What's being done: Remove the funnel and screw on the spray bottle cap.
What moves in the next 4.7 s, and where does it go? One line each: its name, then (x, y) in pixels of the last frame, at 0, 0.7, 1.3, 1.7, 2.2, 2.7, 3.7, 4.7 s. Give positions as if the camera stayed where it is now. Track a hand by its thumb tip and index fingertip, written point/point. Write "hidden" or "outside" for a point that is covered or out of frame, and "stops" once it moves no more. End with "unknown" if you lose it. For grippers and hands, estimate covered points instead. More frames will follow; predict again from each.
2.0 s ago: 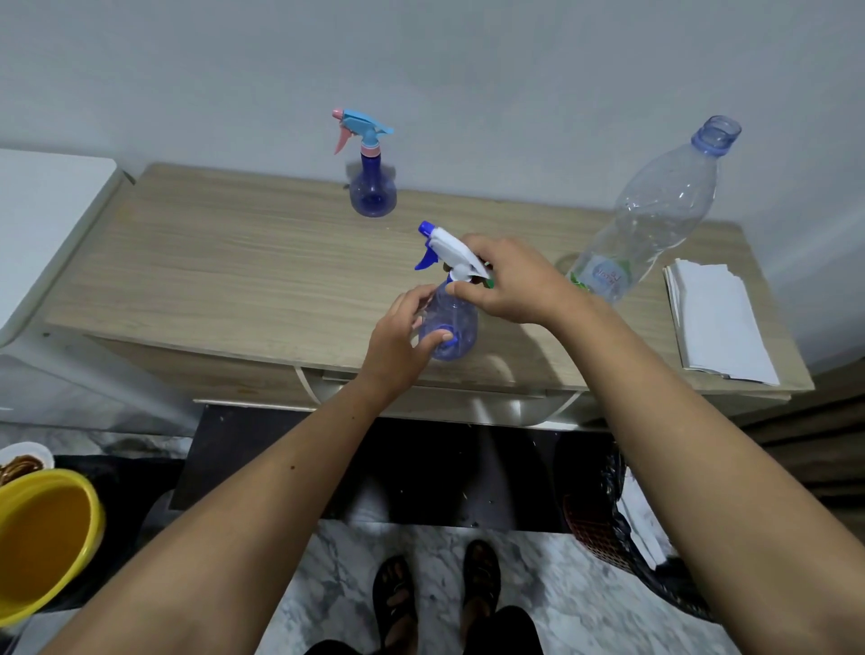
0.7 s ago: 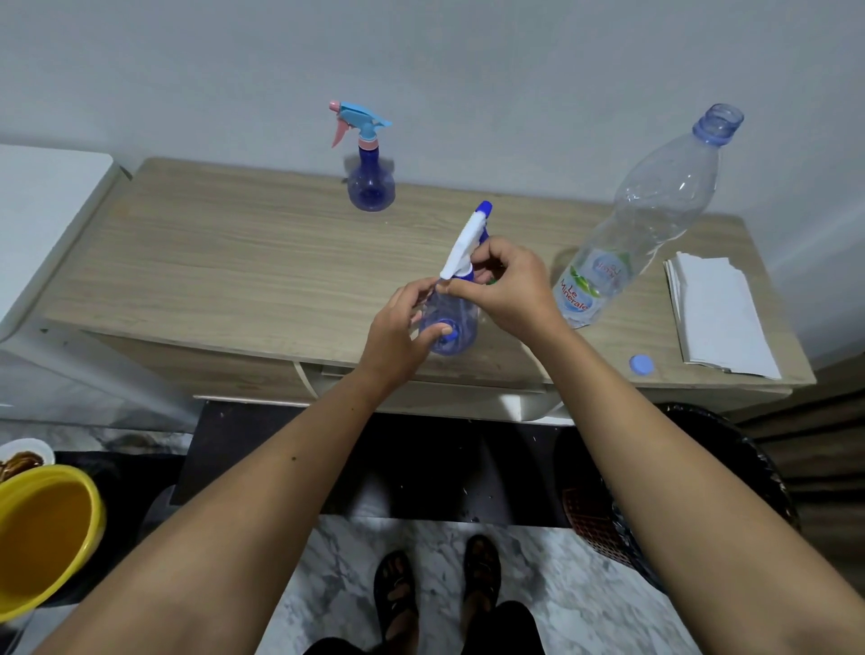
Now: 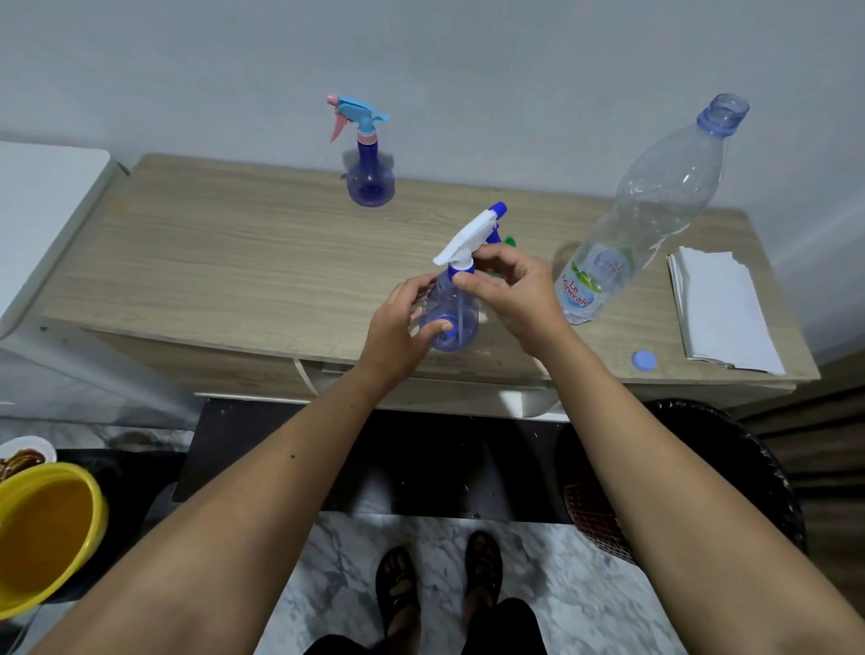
tall translucent blue spray bottle: (450, 311) (451, 312) (451, 310) (451, 312) (452, 312) (451, 311) (448, 309) (443, 354)
white and blue trigger spray head: (469, 238) (470, 239) (462, 235) (470, 239) (472, 239) (469, 239) (472, 238) (413, 251)
left hand: (452, 322)/(434, 281) (450, 323)/(434, 282) (447, 323)/(432, 282) (450, 324)/(434, 283) (448, 326)/(434, 283) (449, 323)/(431, 282) (453, 326)/(432, 282) (343, 324)/(330, 303)
right hand: (461, 288)/(468, 263) (458, 284)/(468, 258) (455, 286)/(465, 257) (460, 286)/(468, 268) (451, 286)/(474, 264) (462, 278)/(465, 271) (447, 280)/(497, 222) (414, 254)/(407, 235)

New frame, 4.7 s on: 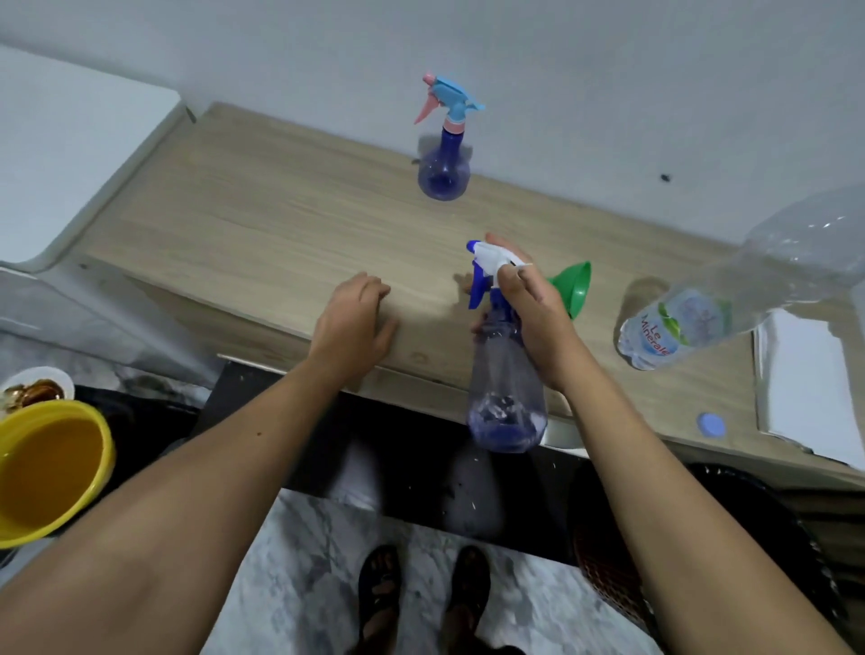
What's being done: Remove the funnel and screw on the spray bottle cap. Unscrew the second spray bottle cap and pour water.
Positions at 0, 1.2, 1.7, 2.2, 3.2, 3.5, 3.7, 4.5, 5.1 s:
tall translucent blue spray bottle: (506, 382) (500, 406) (508, 407) (503, 404) (512, 370) (530, 332) (529, 288) (527, 172) (526, 171)
white and blue trigger spray head: (495, 262) (471, 299) (480, 299) (478, 294) (523, 258) (554, 221) (565, 184) (548, 97) (552, 91)
left hand: (393, 322)/(381, 296) (391, 311)/(368, 268) (390, 311)/(368, 269) (391, 310)/(367, 269) (475, 349)/(457, 308) (532, 356)/(515, 310) (535, 318)/(508, 270) (546, 201)/(501, 166) (546, 200)/(501, 163)
right hand: (497, 266)/(488, 242) (476, 295)/(461, 285) (480, 294)/(467, 288) (476, 294)/(466, 281) (522, 283)/(524, 266) (547, 248)/(552, 231) (553, 219)/(561, 199) (542, 127)/(556, 111) (539, 138)/(557, 119)

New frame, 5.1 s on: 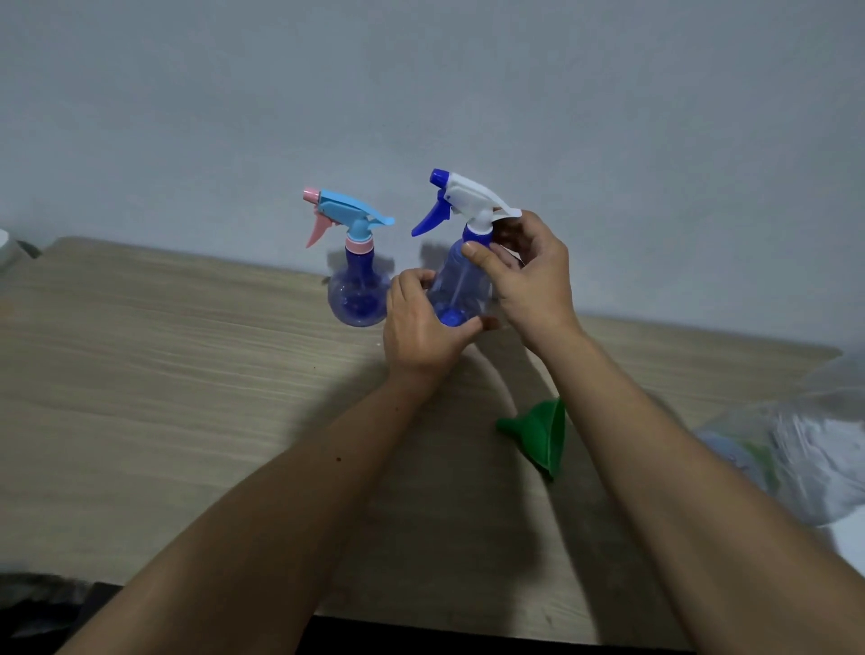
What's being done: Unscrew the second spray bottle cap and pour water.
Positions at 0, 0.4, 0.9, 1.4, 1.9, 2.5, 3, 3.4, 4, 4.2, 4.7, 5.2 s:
small round purple spray bottle: (358, 293) (358, 293) (349, 292) (345, 308) (403, 441) (490, 561) (495, 546) (487, 541) (488, 541) (493, 538) (491, 542) (503, 540)
light blue and pink trigger spray head: (347, 212) (347, 212) (347, 212) (337, 227) (399, 367) (559, 577) (585, 626) outside outside outside outside hidden
left hand: (490, 316)/(429, 276) (436, 366)/(378, 323) (375, 320)/(327, 266) (367, 334)/(327, 284) (426, 477)/(377, 404) (523, 624)/(485, 512) (506, 602)/(472, 507) (509, 608)/(474, 511) (510, 612)/(477, 508) (506, 608)/(475, 507) (507, 608)/(478, 508) (512, 618)/(476, 506)
right hand: (467, 250)/(486, 226) (464, 288)/(499, 275) (349, 269)/(380, 237) (344, 273)/(360, 251) (406, 413)/(426, 378) (516, 564)/(541, 518) (536, 550)/(551, 530) (536, 546)/(549, 513) (529, 564)/(545, 514) (560, 569)/(548, 511) (534, 571)/(542, 505) (629, 516)/(689, 482)

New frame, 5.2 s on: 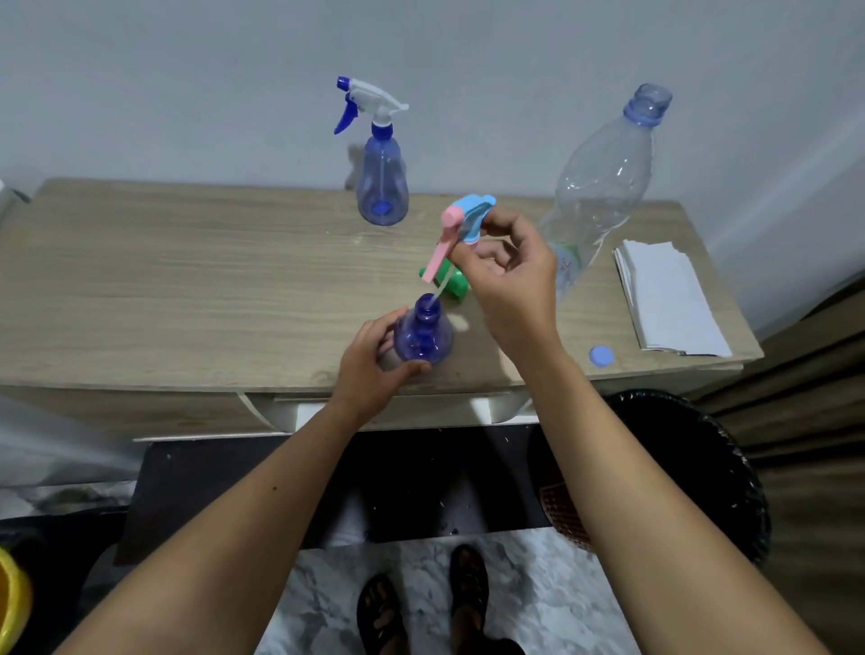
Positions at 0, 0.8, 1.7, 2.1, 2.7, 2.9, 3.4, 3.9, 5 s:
light blue and pink trigger spray head: (466, 219) (489, 299) (474, 319) stops
green plastic funnel: (449, 278) (449, 278) (449, 278) (449, 278) (449, 245) (458, 239) (446, 276) (435, 283) (432, 280)
large clear plastic water bottle: (592, 197) (592, 197) (592, 197) (592, 197) (592, 197) (592, 197) (592, 197) (592, 197) (586, 214)
right hand: (451, 248)/(476, 224) (480, 312)/(504, 312) (479, 325)/(498, 322) (445, 292)/(458, 278) (458, 268)/(461, 259) (475, 265)/(475, 253) (459, 308)/(456, 298) (451, 317)/(446, 299) (524, 255)/(600, 225)

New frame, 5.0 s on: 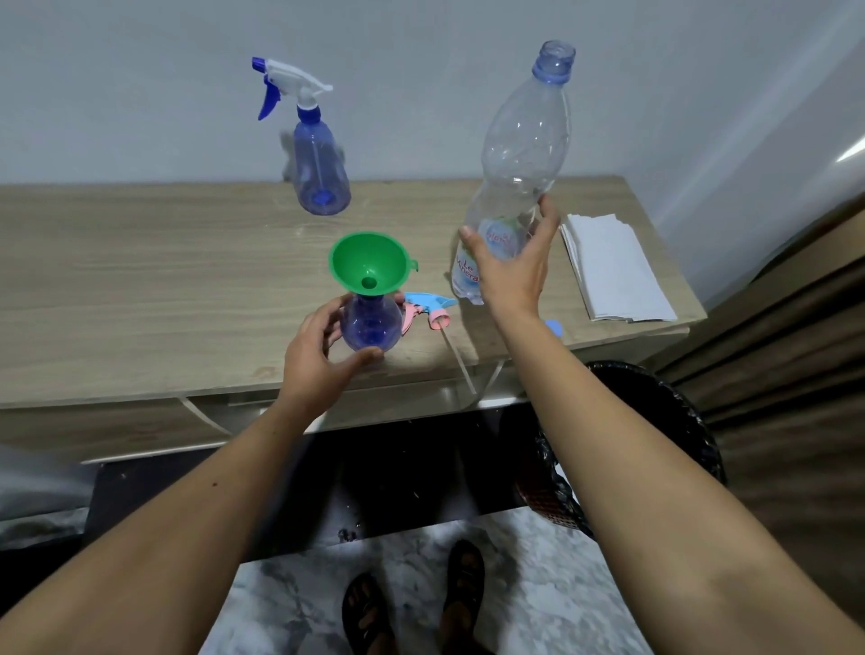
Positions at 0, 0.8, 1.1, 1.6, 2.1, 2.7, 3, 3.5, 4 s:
large clear plastic water bottle: (514, 182) (490, 236) (515, 279) (549, 271) (551, 269) (552, 273) (552, 268) stops
right hand: (460, 231)/(534, 196) (498, 293)/(525, 215) (535, 328)/(540, 250) (553, 309)/(544, 234) (558, 304)/(546, 230) (557, 307)/(546, 235) (557, 301)/(546, 230) (568, 297)/(548, 225) (568, 298)/(551, 223)

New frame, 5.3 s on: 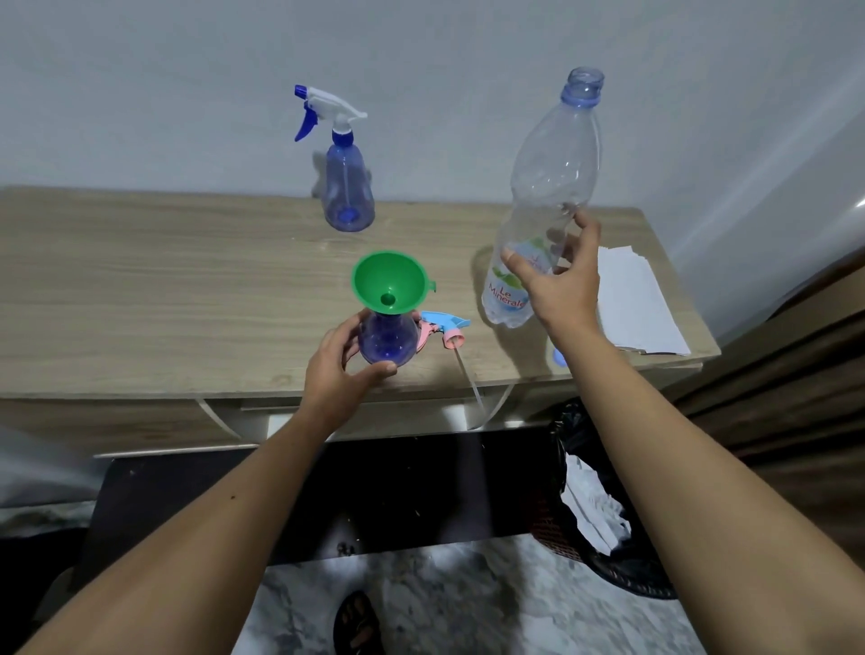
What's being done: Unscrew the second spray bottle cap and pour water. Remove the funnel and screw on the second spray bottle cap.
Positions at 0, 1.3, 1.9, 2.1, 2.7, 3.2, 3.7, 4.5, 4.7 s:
light blue and pink trigger spray head: (442, 323) (442, 323) (442, 323) (442, 323) (442, 323) (442, 323) (443, 323) (420, 195) (407, 172)
green plastic funnel: (389, 284) (387, 283) (398, 248) (411, 224) (408, 274) stops
right hand: (502, 254)/(562, 210) (412, 323)/(415, 291) (423, 267)/(422, 258) (435, 244)/(437, 235) (427, 285)/(430, 276) (431, 291)/(437, 280) (434, 337)/(459, 329) (427, 241)/(434, 220) (409, 224)/(414, 205)

